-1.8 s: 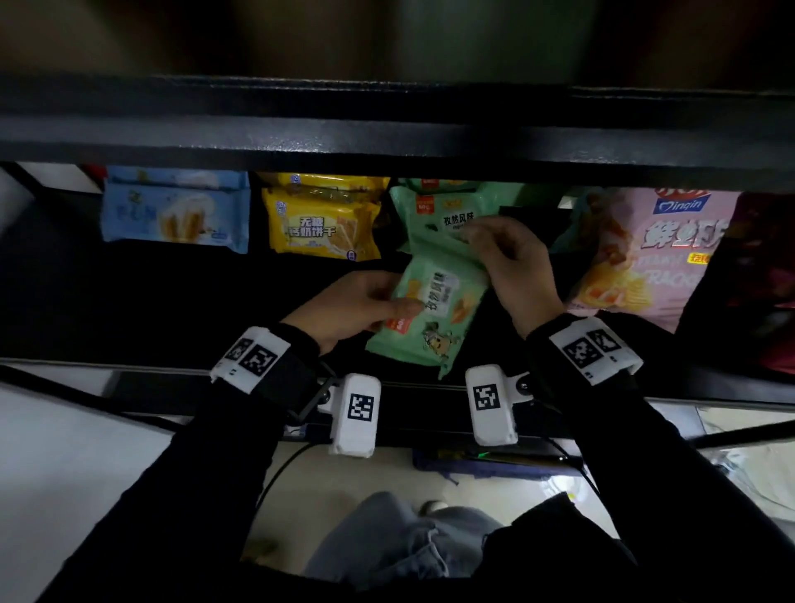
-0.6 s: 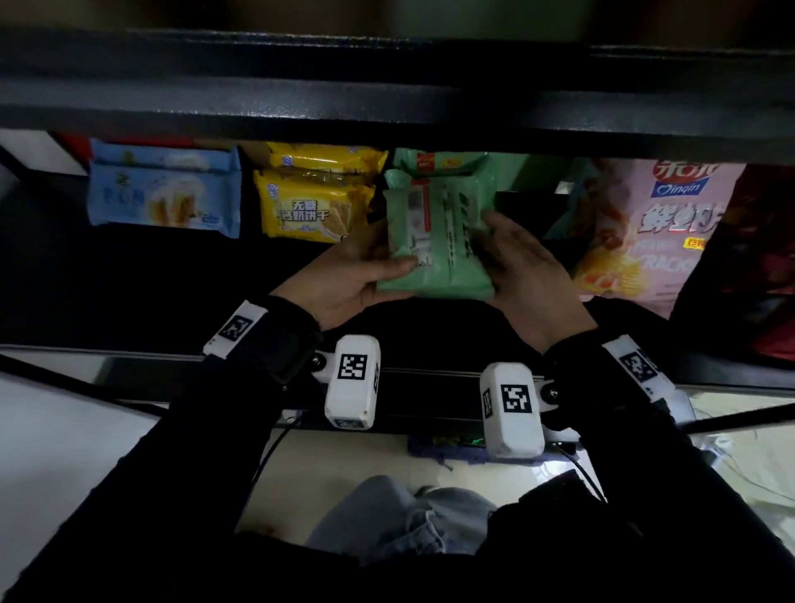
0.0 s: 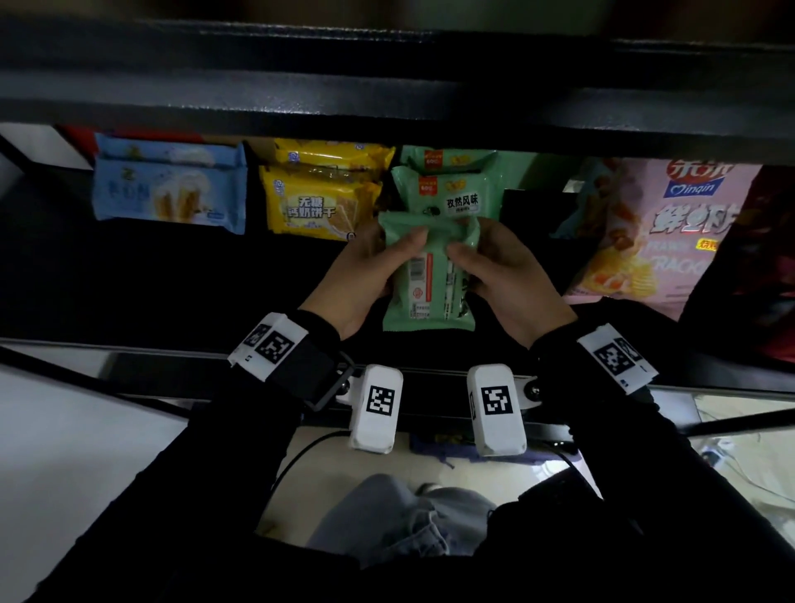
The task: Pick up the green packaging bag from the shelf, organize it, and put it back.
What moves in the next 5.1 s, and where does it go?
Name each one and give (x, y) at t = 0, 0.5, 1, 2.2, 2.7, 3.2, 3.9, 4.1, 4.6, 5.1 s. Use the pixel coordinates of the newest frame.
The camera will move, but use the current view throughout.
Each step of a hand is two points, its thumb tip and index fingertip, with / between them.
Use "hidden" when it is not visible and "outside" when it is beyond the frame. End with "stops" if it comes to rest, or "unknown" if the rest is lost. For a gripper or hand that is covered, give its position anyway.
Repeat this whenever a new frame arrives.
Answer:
green cracker packet: (430, 271) (433, 266) (427, 258) (327, 275) (235, 270) (225, 279) stops
green cracker packet: (448, 193) (448, 193) (448, 193) (448, 193) (448, 193) (448, 193) (456, 252) (451, 247) (478, 254) (469, 248)
left hand: (425, 238)/(429, 224) (394, 214)/(416, 208) (394, 210)/(415, 207) (307, 280)/(297, 269) (197, 277)/(148, 257) (404, 269)/(401, 253) (434, 260)/(428, 243) (431, 248)/(427, 246) (443, 268)/(436, 274) (426, 284)/(432, 270)
right hand: (450, 244)/(447, 223) (473, 212)/(460, 206) (436, 240)/(440, 204) (409, 297)/(388, 275) (433, 268)/(425, 257) (477, 228)/(481, 230) (492, 246)/(489, 245) (477, 238)/(465, 237) (485, 242)/(464, 242) (474, 232)/(462, 225)

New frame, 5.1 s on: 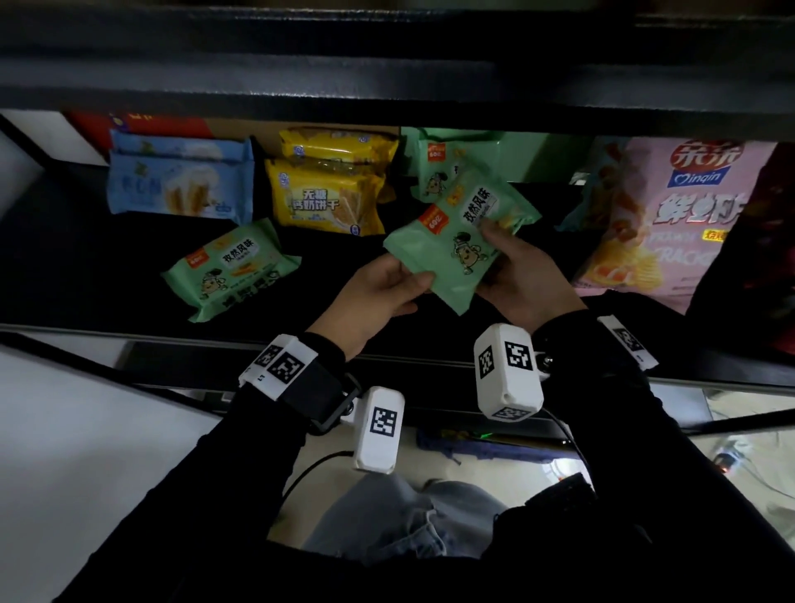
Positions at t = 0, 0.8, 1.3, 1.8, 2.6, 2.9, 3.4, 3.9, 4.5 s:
green cracker packet: (461, 233) (443, 286) (444, 275) (440, 241) (428, 255) (431, 257) (424, 251) (433, 253) (454, 262)
left hand: (426, 274)/(432, 260) (430, 240)/(436, 240) (412, 218)/(425, 218) (414, 215)/(430, 219) (404, 262)/(414, 240) (397, 247)/(412, 240) (411, 281)/(396, 241) (379, 227)/(409, 218) (404, 229)/(390, 214)
right hand: (475, 222)/(463, 216) (446, 252)/(434, 243) (457, 230)/(447, 228) (452, 275)/(443, 202) (475, 210)/(455, 248) (469, 227)/(450, 236) (468, 237)/(461, 216) (477, 230)/(459, 223) (503, 213)/(481, 226)

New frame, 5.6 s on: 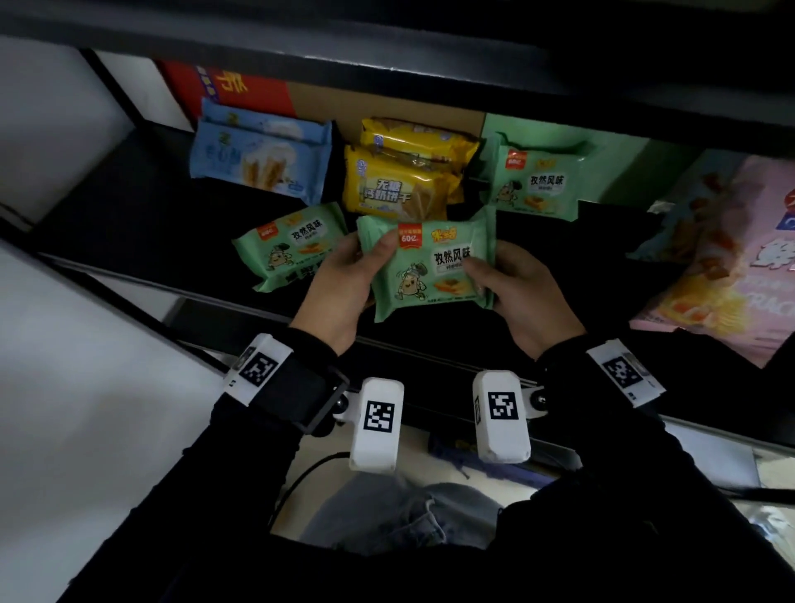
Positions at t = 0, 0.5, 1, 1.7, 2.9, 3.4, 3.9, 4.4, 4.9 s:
green cracker packet: (292, 245) (289, 235) (310, 234) (311, 239) (308, 258) stops
green cracker packet: (429, 262) (395, 275) (442, 271) (417, 250) (299, 228) stops
green cracker packet: (537, 180) (537, 180) (537, 180) (537, 180) (533, 176) (538, 236) (569, 236) (552, 257) (523, 253)
left hand: (390, 233)/(398, 224) (312, 243)/(294, 230) (286, 259)/(245, 225) (277, 262)/(265, 238) (479, 258)/(491, 249) (500, 231)/(487, 229) (536, 232)/(531, 216) (529, 237)/(518, 202) (502, 260)/(488, 243)
right hand: (462, 259)/(460, 247) (427, 269)/(422, 259) (470, 259)/(469, 259) (449, 246)/(443, 246) (528, 194)/(556, 185) (547, 258)/(558, 257) (578, 253)/(591, 246) (559, 248)/(562, 234) (563, 211)/(523, 220)

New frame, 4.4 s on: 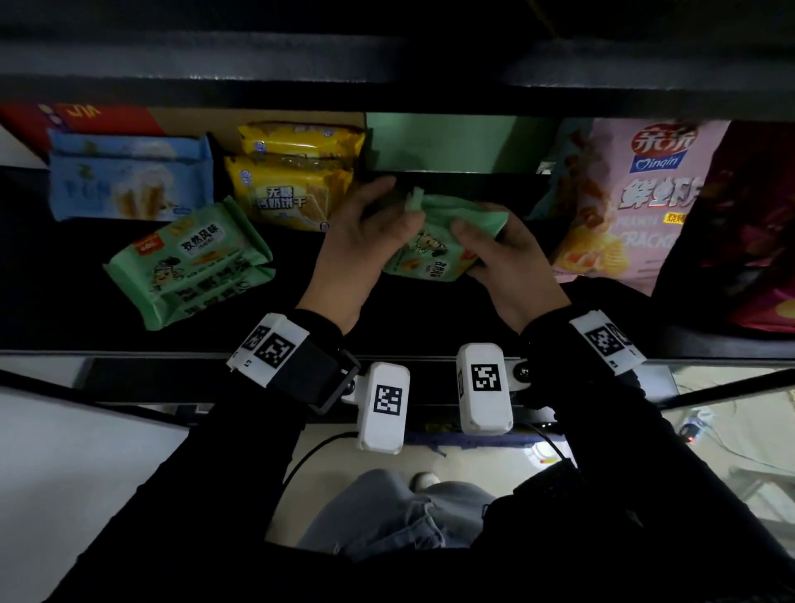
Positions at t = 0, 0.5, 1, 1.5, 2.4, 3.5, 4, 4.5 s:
green cracker packet: (188, 256) (188, 256) (188, 256) (188, 256) (188, 256) (402, 231) (447, 161) (446, 150)
green cracker packet: (441, 236) (417, 238) (332, 224) outside outside outside stops
left hand: (418, 221)/(403, 188) (399, 248)/(388, 233) (302, 219)/(298, 211) outside (67, 293)/(10, 249) (373, 247)/(345, 220) (376, 301)/(365, 278) (377, 305)/(368, 276)
right hand: (453, 225)/(454, 211) (449, 189)/(418, 204) (382, 224)/(366, 214) (325, 269)/(317, 263) (325, 277)/(316, 275) (428, 239)/(429, 232) (449, 177)/(473, 168) (469, 177)/(491, 172)

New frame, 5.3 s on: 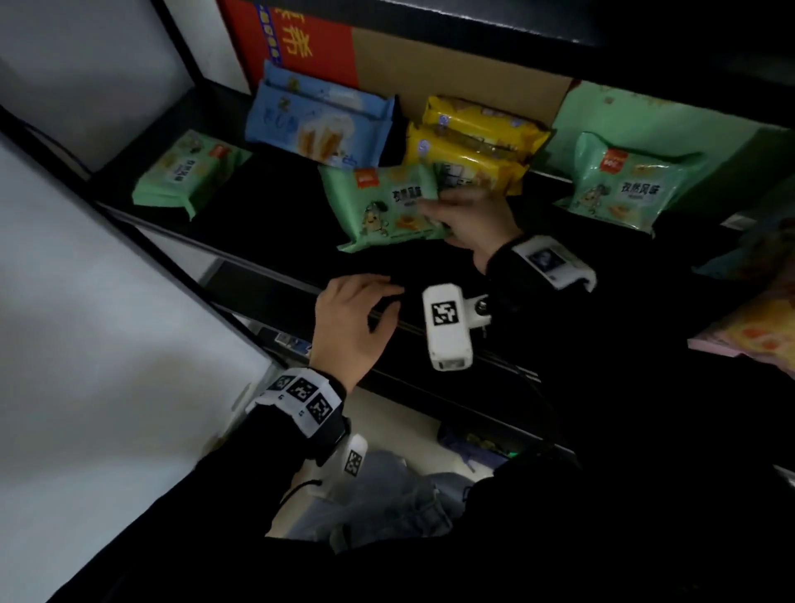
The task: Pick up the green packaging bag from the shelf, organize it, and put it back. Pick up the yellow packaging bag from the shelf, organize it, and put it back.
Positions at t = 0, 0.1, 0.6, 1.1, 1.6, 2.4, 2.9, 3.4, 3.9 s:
green cracker packet: (385, 205) (457, 194) (625, 223) (623, 213) stops
yellow biscuit packet: (466, 165) (466, 165) (466, 165) (466, 165) (453, 167) (378, 191) (382, 197) (385, 193) (389, 194)
left hand: (396, 301)/(399, 293) (410, 303)/(412, 289) (486, 302)/(485, 287) (487, 301)/(486, 287) (403, 245)/(412, 235) (389, 192)/(395, 173) (412, 171)/(424, 167) (411, 152)/(415, 154) (396, 135)/(423, 147)
right hand: (414, 202)/(422, 207) (483, 205)/(487, 206) (601, 243)/(635, 237) (630, 252)/(682, 250) (453, 183)/(489, 186) (426, 199)/(459, 182) (424, 177)/(432, 161) (445, 150)/(435, 149) (450, 144)/(444, 159)

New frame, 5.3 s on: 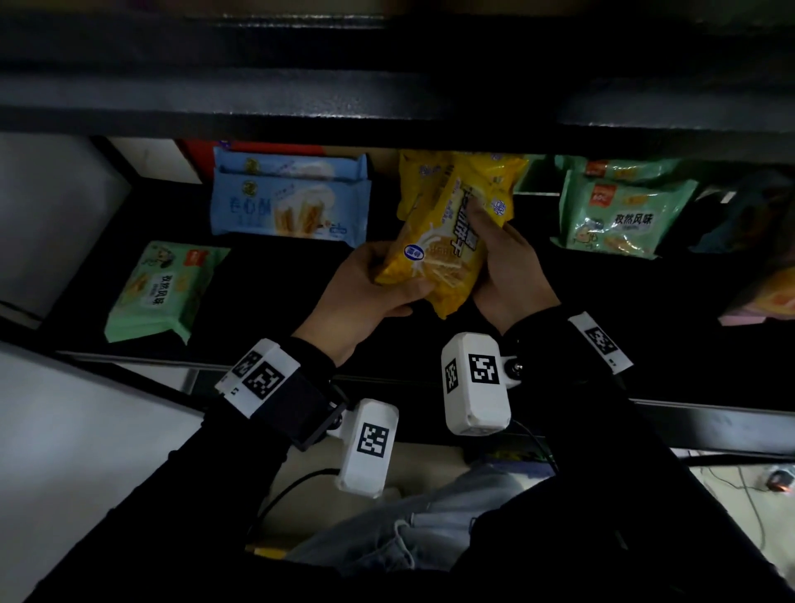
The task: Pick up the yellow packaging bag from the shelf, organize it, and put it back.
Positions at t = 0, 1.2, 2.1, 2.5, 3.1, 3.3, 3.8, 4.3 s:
yellow biscuit packet: (447, 236) (443, 243) (466, 245) (460, 236) (332, 259) (158, 231) (140, 272) (136, 275)
left hand: (426, 281)/(407, 249) (407, 231)/(404, 217) (424, 249)/(421, 224) (388, 258)/(399, 255) (293, 277)/(287, 272) (129, 260)/(129, 266) (95, 274)/(48, 270) (409, 294)/(408, 281)
right hand: (463, 207)/(448, 207) (500, 208)/(468, 235) (486, 218)/(461, 214) (491, 211)/(454, 213) (382, 262)/(375, 243) (386, 278)/(383, 263) (435, 258)/(429, 247) (455, 200)/(471, 203)

